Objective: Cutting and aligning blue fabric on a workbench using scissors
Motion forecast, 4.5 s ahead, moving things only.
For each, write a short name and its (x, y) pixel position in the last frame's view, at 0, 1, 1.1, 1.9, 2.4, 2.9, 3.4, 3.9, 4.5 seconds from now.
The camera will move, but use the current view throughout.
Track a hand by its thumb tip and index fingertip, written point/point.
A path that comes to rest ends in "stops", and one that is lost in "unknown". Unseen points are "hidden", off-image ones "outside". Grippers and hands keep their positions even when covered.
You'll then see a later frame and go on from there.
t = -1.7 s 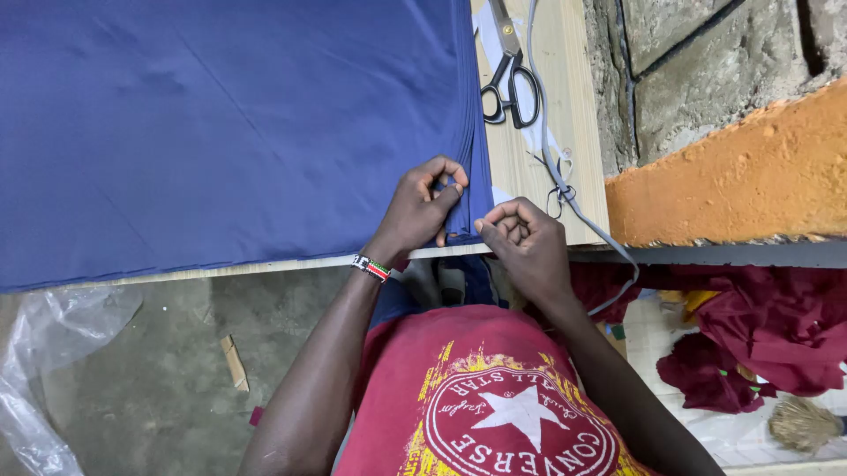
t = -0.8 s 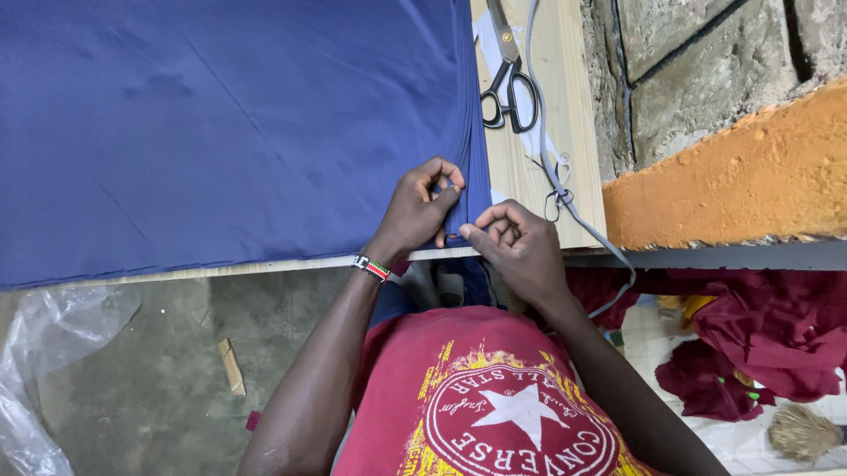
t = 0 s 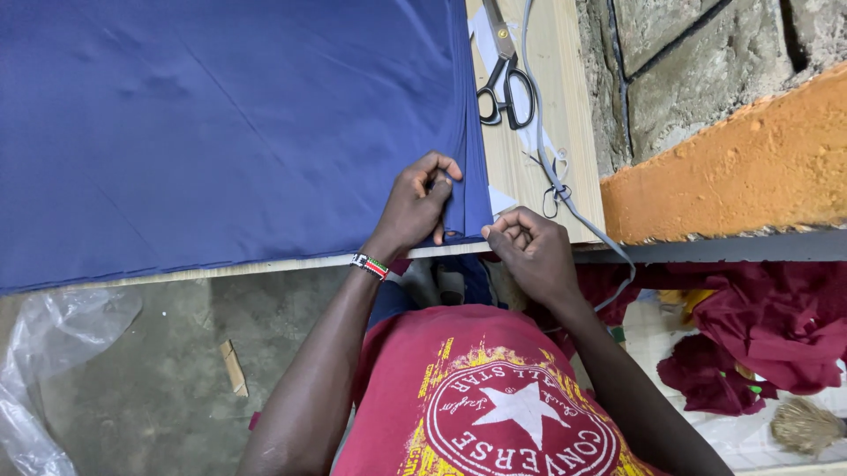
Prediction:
black-handled tailor scissors: (507, 58) (507, 58) (507, 58) (507, 58) (507, 58) (506, 56) (507, 56) (506, 57) (540, 43)
layered blue fabric: (236, 135) (233, 119) (231, 122) (207, 84) (186, 60) (187, 16) outside outside outside
long white paper strip: (515, 97) (515, 97) (515, 97) (515, 97) (515, 97) (515, 97) (515, 97) (515, 97) (499, 119)
left hand: (446, 182)/(461, 176) (442, 183)/(459, 180) (450, 179)/(462, 180) (450, 206)/(438, 159) (443, 196)/(436, 194) (430, 196)/(435, 129) (468, 152)/(469, 135) outside outside
right hand: (488, 233)/(492, 234) (487, 230)/(490, 233) (486, 229)/(491, 232) (487, 229)/(491, 229) (473, 223)/(481, 223) (479, 97)/(503, 85) (491, 96)/(512, 91) (500, 78)/(508, 90) (511, 67)/(529, 75)

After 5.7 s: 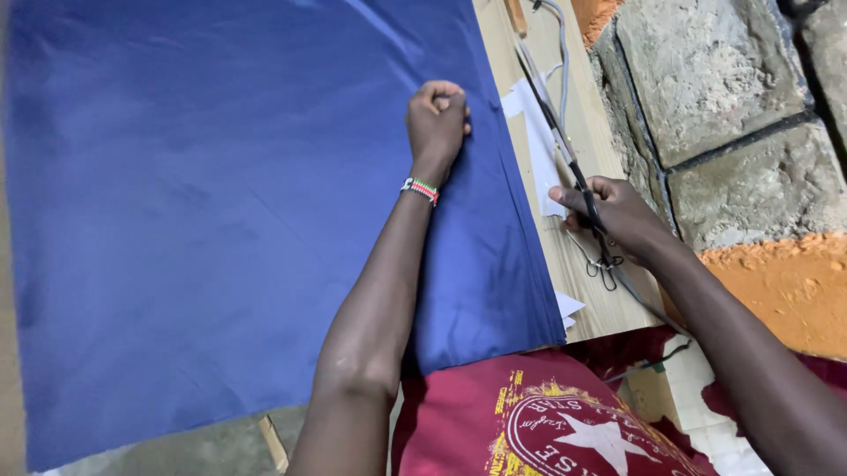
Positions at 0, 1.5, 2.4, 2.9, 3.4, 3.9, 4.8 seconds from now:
black-handled tailor scissors: (572, 161) (623, 175) (570, 165) (569, 148) (569, 158) (590, 95) (599, 68)
long white paper strip: (541, 148) (537, 75) (562, 102) (569, 111) (553, 121) stops
small white paper piece: hidden hidden hidden hidden (506, 77) (527, 121) (535, 124)
left hand: (459, 95)/(462, 94) (535, 73)/(513, 38) (519, 68)/(517, 57) (518, 80)/(514, 58) (517, 85)/(503, 46) (541, 118)/(542, 59) (544, 124)/(550, 103)
right hand: (553, 191)/(575, 206) (619, 196)/(621, 221) (575, 185)/(573, 212) (571, 165)/(571, 191) (554, 184)/(579, 199) (564, 139)/(587, 138) (553, 120)/(578, 110)

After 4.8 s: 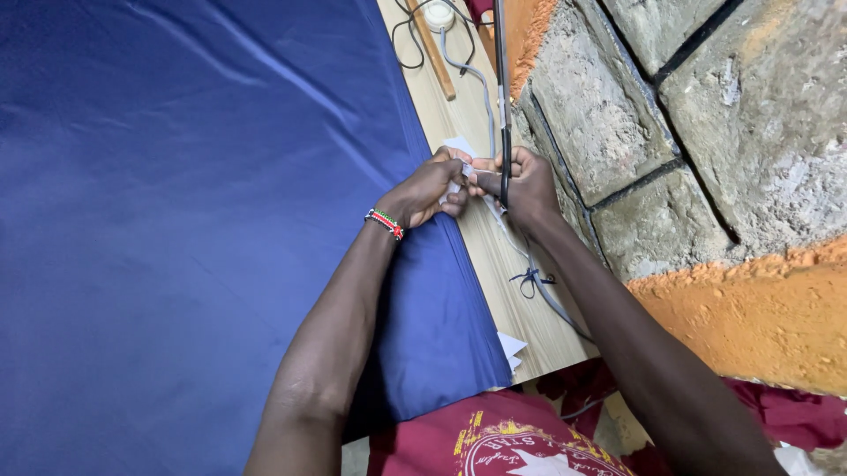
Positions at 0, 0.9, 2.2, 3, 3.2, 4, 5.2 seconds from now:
black-handled tailor scissors: (506, 130) (513, 120) (476, 194) (479, 203) stops
layered blue fabric: (225, 245) (225, 245) (225, 245) (225, 245) (225, 245) (227, 285) (229, 293)
small white paper piece: (458, 180) (432, 166) (441, 256) (491, 321) (503, 334) (511, 349) (503, 354)
left hand: (466, 179)/(471, 159) (445, 163)/(448, 159) (438, 246)/(437, 244) (492, 310)/(496, 306) (484, 323)/(474, 317) (486, 349)/(481, 353) (494, 349)/(490, 353)
right hand: (471, 176)/(493, 165) (498, 163)/(510, 163) (476, 238)/(493, 221) (500, 326)/(502, 304) (523, 338)/(524, 318) (531, 344)/(532, 333) (517, 354)/(515, 345)

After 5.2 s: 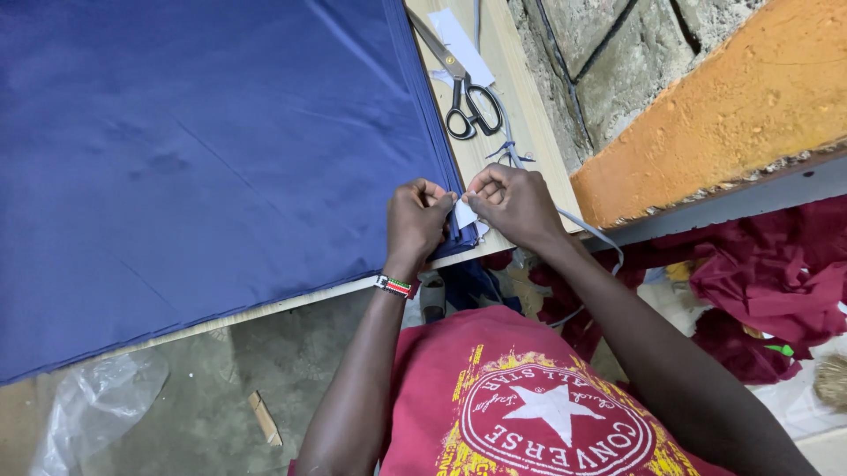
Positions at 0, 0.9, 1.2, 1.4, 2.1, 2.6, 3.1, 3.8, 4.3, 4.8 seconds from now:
layered blue fabric: (212, 159) (214, 172) (214, 189) (207, 193) (228, 196) (228, 196) (228, 196) (228, 196) (245, 193) (244, 219)
left hand: (452, 199)/(449, 204) (461, 205)/(457, 212) (470, 220)/(458, 213) (468, 226)/(464, 213) (310, 171)/(250, 148) (307, 172)/(246, 149) (307, 169)/(251, 148) (424, 190)/(417, 187) (473, 213)/(455, 223) (468, 221)/(457, 228)
right hand: (473, 200)/(472, 191) (495, 194)/(493, 198) (436, 169)/(437, 167) (385, 183)/(379, 164) (415, 192)/(402, 211) (324, 255)/(310, 199) (350, 230)/(350, 170) (481, 212)/(481, 204) (483, 237)/(483, 229) (483, 236)/(484, 235)

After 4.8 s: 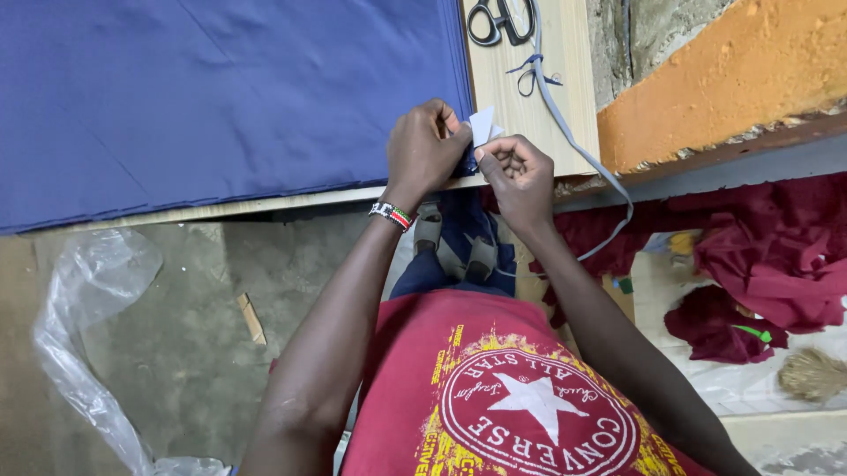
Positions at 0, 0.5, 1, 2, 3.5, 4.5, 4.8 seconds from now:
layered blue fabric: (228, 100) (201, 91) (194, 60) (194, 42) stops
small white paper piece: (482, 126) (478, 124) (475, 124) (471, 123) (435, 122) (426, 108) (424, 105)
left hand: (468, 130)/(455, 137) (457, 139)/(446, 130) (439, 134)/(448, 127) (455, 130)/(446, 130) (450, 145)/(446, 89) (458, 130)/(458, 134) (445, 136)/(459, 119)
right hand: (481, 151)/(483, 150) (470, 153)/(476, 149) (435, 171)/(454, 157) (448, 163)/(454, 157) (462, 166)/(471, 160) stops

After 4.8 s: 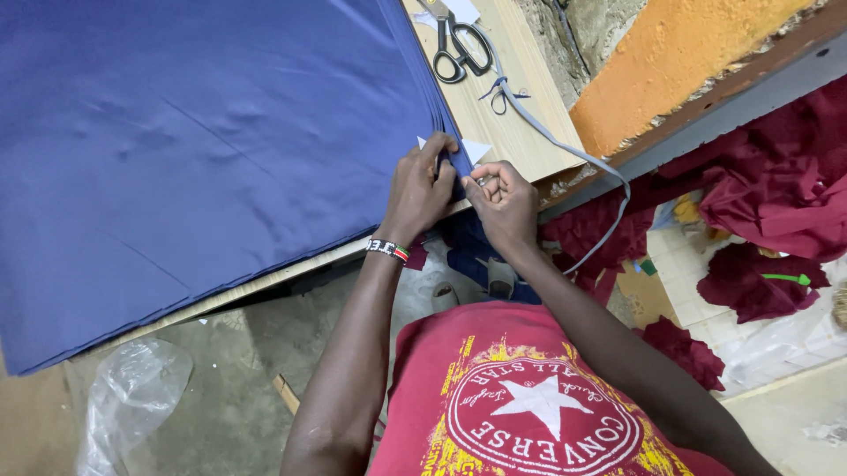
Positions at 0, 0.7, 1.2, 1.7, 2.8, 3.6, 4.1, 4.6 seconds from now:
left hand: (447, 164)/(456, 146) (453, 167)/(457, 144) (458, 168)/(452, 160) (456, 161)/(459, 162) (452, 158)/(457, 159) (464, 161)/(455, 163) (457, 157)/(458, 159) (458, 168)/(465, 156)

